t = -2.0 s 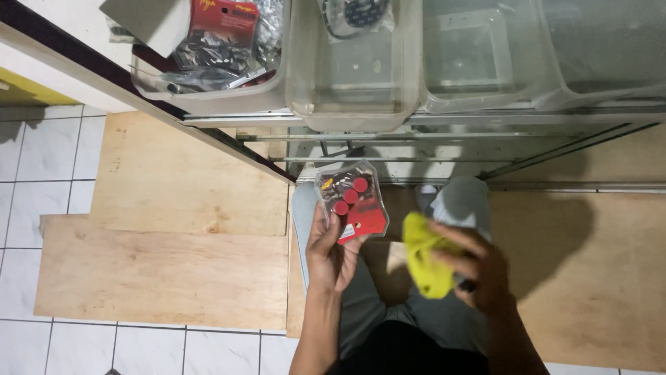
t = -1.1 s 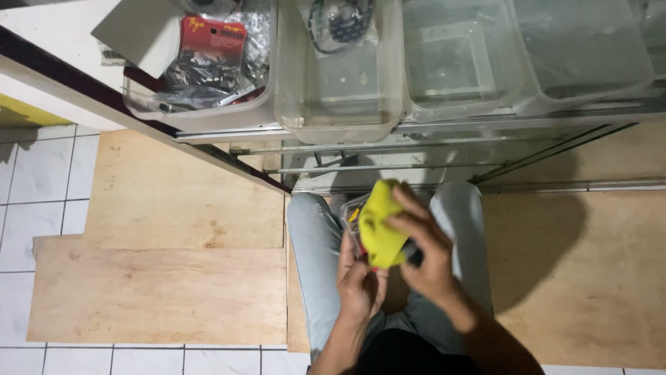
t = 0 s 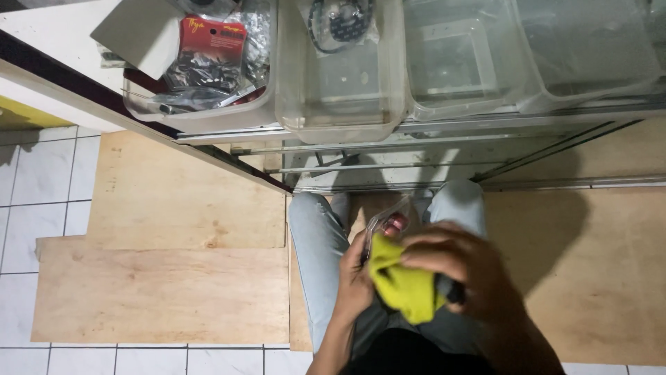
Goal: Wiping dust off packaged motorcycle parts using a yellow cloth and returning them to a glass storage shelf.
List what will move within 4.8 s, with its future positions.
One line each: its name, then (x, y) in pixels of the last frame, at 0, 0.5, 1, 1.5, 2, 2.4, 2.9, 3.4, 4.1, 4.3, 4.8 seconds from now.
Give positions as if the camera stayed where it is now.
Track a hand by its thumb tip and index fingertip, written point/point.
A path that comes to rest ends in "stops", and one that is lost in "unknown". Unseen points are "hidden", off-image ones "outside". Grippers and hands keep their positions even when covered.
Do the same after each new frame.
yellow cloth: (408, 279) (451, 212) (392, 278) (369, 282) (373, 265) (390, 223) (387, 243) (385, 230) (374, 230) (375, 230) (378, 226)
clear packet of red round parts: (388, 222) (379, 235) (340, 213) (340, 208) (357, 199) (358, 208) (318, 222) (288, 110) (376, 32) (372, 32) (359, 12)
left hand: (384, 255)/(385, 229) (364, 271)/(369, 226) (335, 242)/(323, 204) (314, 230)/(316, 202) (336, 229)/(338, 207) (383, 243)/(377, 212) (330, 250)/(295, 208) (275, 117)/(266, 95) (376, 13)/(349, 1) (371, 8)/outside (330, 21)/(335, 7)
right hand: (440, 302)/(408, 257) (466, 232)/(459, 194) (413, 290)/(394, 257) (379, 300)/(367, 272) (381, 291)/(371, 266) (377, 240)/(393, 226) (391, 260)/(391, 231) (386, 240)/(384, 216) (378, 240)/(373, 219) (379, 241)/(371, 218) (376, 234)/(372, 212)

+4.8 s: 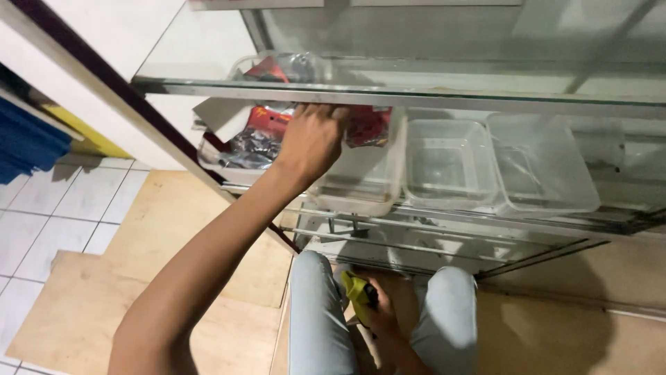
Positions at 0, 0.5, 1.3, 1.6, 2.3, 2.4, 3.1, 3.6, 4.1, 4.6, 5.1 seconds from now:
yellow cloth: (359, 295) (356, 295) (359, 291) (358, 293) (376, 296) (387, 289) (394, 276) (413, 265) (435, 276) (434, 275) (418, 260)
orange and black carded part pack: (223, 117) (225, 116) (223, 125) (216, 110) (277, 267) (294, 265) (325, 289) (330, 290) (344, 289) (345, 283) (337, 280)
left hand: (335, 123)/(341, 114) (220, 141)/(236, 97) (216, 127)/(237, 118) (229, 115)/(242, 107) (275, 279)/(277, 271) (295, 277)/(295, 264) (306, 281)/(331, 271) (312, 285)/(342, 272) (329, 289)/(350, 283) (331, 283)/(352, 278) (324, 279)/(342, 270)
right hand: (356, 302)/(356, 280) (358, 302)/(359, 279) (363, 296)/(369, 275) (362, 299)/(370, 277) (385, 303)/(389, 286) (393, 300)/(401, 283) (394, 286)/(395, 275) (406, 269)/(414, 264) (420, 281)/(436, 278) (426, 299)/(437, 282) (405, 291)/(424, 259)

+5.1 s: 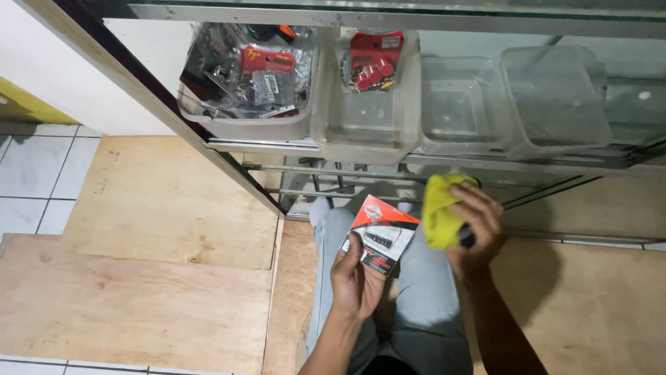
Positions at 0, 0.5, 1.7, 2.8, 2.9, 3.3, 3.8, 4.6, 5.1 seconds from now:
yellow cloth: (443, 210) (436, 222) (399, 236) (383, 225) (380, 231) (407, 265) (382, 292) (430, 244) (429, 246)
orange and black carded part pack: (381, 234) (377, 240) (367, 253) (378, 265) (356, 236) (353, 226) (363, 231) (369, 225) (363, 219)
left hand: (353, 237)/(371, 227) (349, 240)/(369, 232) (357, 242)/(375, 238) (356, 244)/(383, 226) (345, 239)/(379, 222) (330, 233)/(352, 217) (328, 238)/(359, 231) (346, 232)/(367, 219) (337, 227)/(358, 206)
right hand: (435, 241)/(446, 210) (438, 238)/(445, 223) (412, 256)/(406, 218) (381, 242)/(383, 217) (382, 252)/(380, 229) (420, 283)/(419, 253) (395, 316)/(377, 286) (432, 259)/(441, 244) (433, 265)/(451, 234)

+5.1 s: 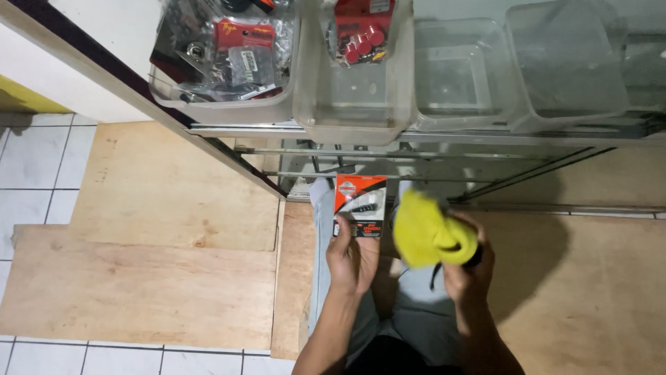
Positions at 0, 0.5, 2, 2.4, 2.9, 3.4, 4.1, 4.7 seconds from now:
yellow cloth: (431, 230) (416, 265) (395, 235) (412, 286) (433, 258) (386, 294) (425, 250) (426, 241)
orange and black carded part pack: (360, 205) (357, 212) (360, 215) (377, 220) (361, 233) (360, 221) stops
left hand: (333, 215)/(355, 192) (340, 221)/(354, 201) (343, 226)/(366, 213) (350, 236)/(370, 226) (347, 230)/(360, 216) (342, 220)/(360, 197) (334, 222)/(345, 192) (346, 226)/(356, 197)
right hand: (435, 250)/(454, 217) (436, 279)/(428, 241) (403, 251)/(402, 219) (415, 278)/(410, 244) (434, 257)/(436, 250) (408, 304)/(384, 273) (440, 245)/(440, 245) (436, 239)/(438, 234)

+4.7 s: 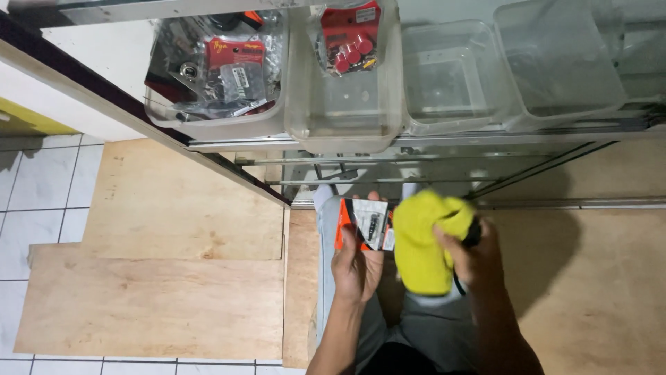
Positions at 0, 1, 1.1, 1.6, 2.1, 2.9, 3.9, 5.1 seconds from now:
yellow cloth: (430, 241) (411, 282) (427, 274) (442, 274) (438, 268) (440, 226) (396, 236) (392, 242)
orange and black carded part pack: (365, 224) (370, 220) (370, 223) (381, 250) (373, 233) (380, 227) (370, 211) (364, 211)
left hand: (347, 229)/(357, 199) (354, 227)/(354, 197) (352, 230)/(349, 195) (390, 268)/(391, 235) (369, 237)/(370, 229) (384, 248)/(372, 211) (356, 224)/(365, 193) (351, 232)/(344, 197)
right hand: (440, 239)/(441, 233) (418, 281)/(424, 239) (430, 269)/(424, 239) (441, 265)/(429, 241) (440, 264)/(434, 243) (453, 249)/(464, 207) (381, 258)/(393, 247) (380, 264)/(389, 247)

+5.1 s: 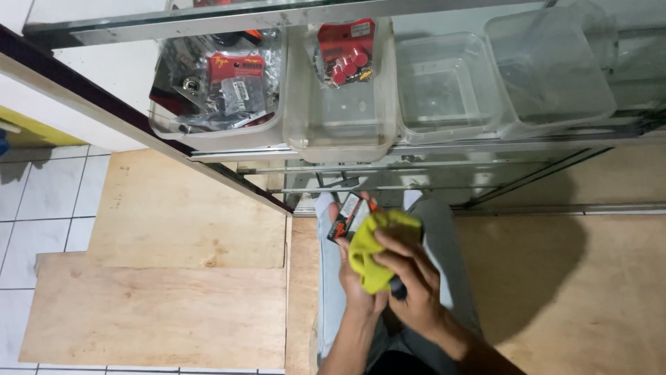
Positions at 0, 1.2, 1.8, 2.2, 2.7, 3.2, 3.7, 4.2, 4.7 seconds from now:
yellow cloth: (381, 249) (383, 247) (383, 249) (425, 253) (432, 239) (433, 252) (410, 295) (435, 242) (441, 225)
orange and black carded part pack: (353, 220) (353, 217) (350, 219) (361, 227) (381, 239) (348, 227) (360, 233) (381, 253) (386, 258)
left hand: (340, 241)/(333, 207) (340, 237)/(336, 208) (340, 240)/(331, 210) (342, 236)/(341, 204) (369, 237)/(378, 212) (326, 234)/(319, 201) (332, 237)/(340, 203) (398, 277)/(387, 239) (386, 273)/(379, 258)
right hand: (370, 272)/(377, 254) (377, 270)/(381, 255) (384, 268)/(383, 252) (444, 279)/(441, 239) (441, 253)/(436, 218) (445, 249)/(448, 238) (414, 290)/(411, 267) (439, 244)/(441, 212) (446, 229)/(453, 201)

